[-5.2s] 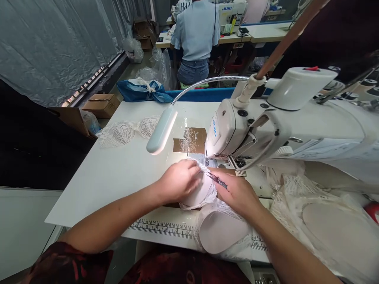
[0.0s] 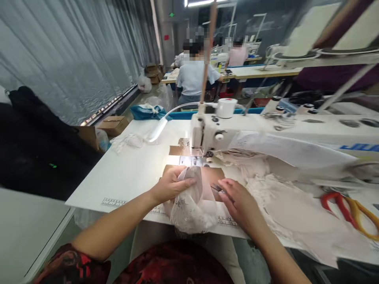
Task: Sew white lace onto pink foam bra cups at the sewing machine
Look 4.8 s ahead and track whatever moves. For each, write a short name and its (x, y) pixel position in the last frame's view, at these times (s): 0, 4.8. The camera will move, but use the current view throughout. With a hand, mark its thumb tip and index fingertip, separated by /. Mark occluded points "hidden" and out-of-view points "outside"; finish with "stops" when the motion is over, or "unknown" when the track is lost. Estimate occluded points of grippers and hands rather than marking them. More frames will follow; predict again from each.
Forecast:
pink foam bra cup with white lace: (191, 201) (181, 202)
metal thread snips: (220, 189) (225, 197)
right hand: (220, 192)/(216, 183) (201, 199)/(201, 204)

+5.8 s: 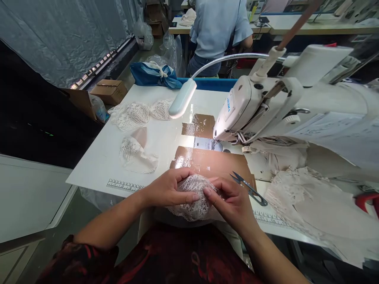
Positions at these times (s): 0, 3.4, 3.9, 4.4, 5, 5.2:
pink foam bra cup with white lace: (192, 197) hidden hidden (218, 208) (208, 202) (209, 201)

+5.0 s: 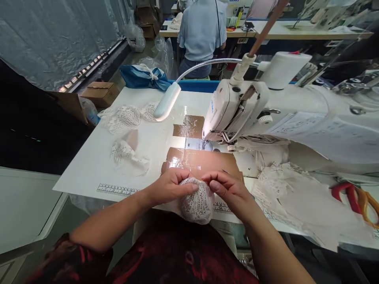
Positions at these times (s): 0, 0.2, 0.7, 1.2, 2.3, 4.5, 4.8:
pink foam bra cup with white lace: (129, 153) (129, 153) (129, 153) (129, 153) (129, 153) (211, 182) (208, 185)
pink foam bra cup with white lace: (197, 200) (197, 200) (168, 162) (185, 152) (188, 147) (131, 150) (131, 150)
left hand: (202, 187)/(192, 192) (202, 187)/(194, 192) (170, 148)/(165, 155) (205, 165)/(199, 167) (198, 150)/(204, 146) (167, 193)/(171, 160) (165, 175)/(171, 174)
right hand: (207, 181)/(202, 183) (202, 183)/(206, 191) (218, 170)/(215, 169) (213, 161)/(205, 161) (212, 161)/(201, 154) (192, 200)/(192, 200) (215, 187)/(221, 188)

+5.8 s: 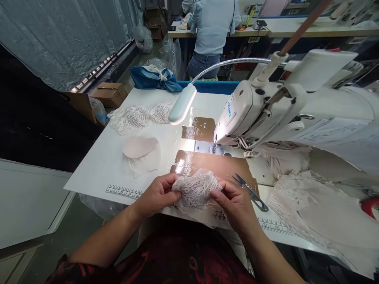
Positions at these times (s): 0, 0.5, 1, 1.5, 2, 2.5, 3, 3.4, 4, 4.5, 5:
pink foam bra cup with white lace: (197, 194) (200, 195) (192, 205) (197, 205) (199, 204) (161, 147) (193, 154) (195, 161) (196, 153) (198, 148) (199, 178)
left hand: (183, 192)/(183, 187) (195, 213)/(199, 197) (192, 207)/(193, 189) (201, 201)/(201, 194) (206, 184)/(201, 191) (164, 134)/(159, 142) (215, 171)/(208, 173) (213, 163)/(212, 161) (211, 156)/(215, 152) (202, 152)/(209, 147) (202, 173)/(208, 166)
right hand: (214, 187)/(212, 195) (215, 185)/(218, 194) (197, 197)/(198, 196) (205, 186)/(207, 193) (207, 185)/(210, 192) (238, 171)/(236, 170) (224, 167)/(213, 168) (225, 170)/(213, 163) (225, 167)/(212, 156) (226, 165)/(213, 159) (226, 165)/(215, 160)

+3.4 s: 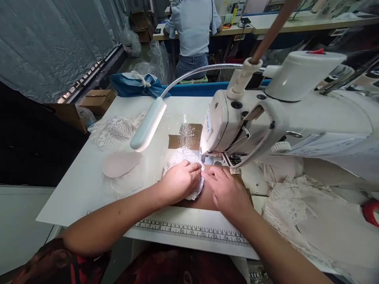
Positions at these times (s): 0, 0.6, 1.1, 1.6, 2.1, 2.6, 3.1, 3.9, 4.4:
pink foam bra cup with white lace: (185, 171) (185, 162) (186, 157) (188, 194) (191, 194) (186, 180) stops
left hand: (201, 176)/(201, 172) (199, 167)/(203, 162) (190, 163)/(197, 157) (189, 190)/(196, 180) (194, 182)/(202, 169) (189, 174)/(200, 165) (192, 176)/(189, 180) (194, 189)/(203, 187) (192, 188)/(203, 185)
right hand: (215, 182)/(203, 174) (216, 178)/(202, 166) (216, 176)/(203, 169) (215, 178)/(203, 172) (216, 179)/(202, 169) (213, 176)/(202, 169) (218, 180)/(207, 175) (216, 195)/(206, 194) (216, 194)/(205, 194)

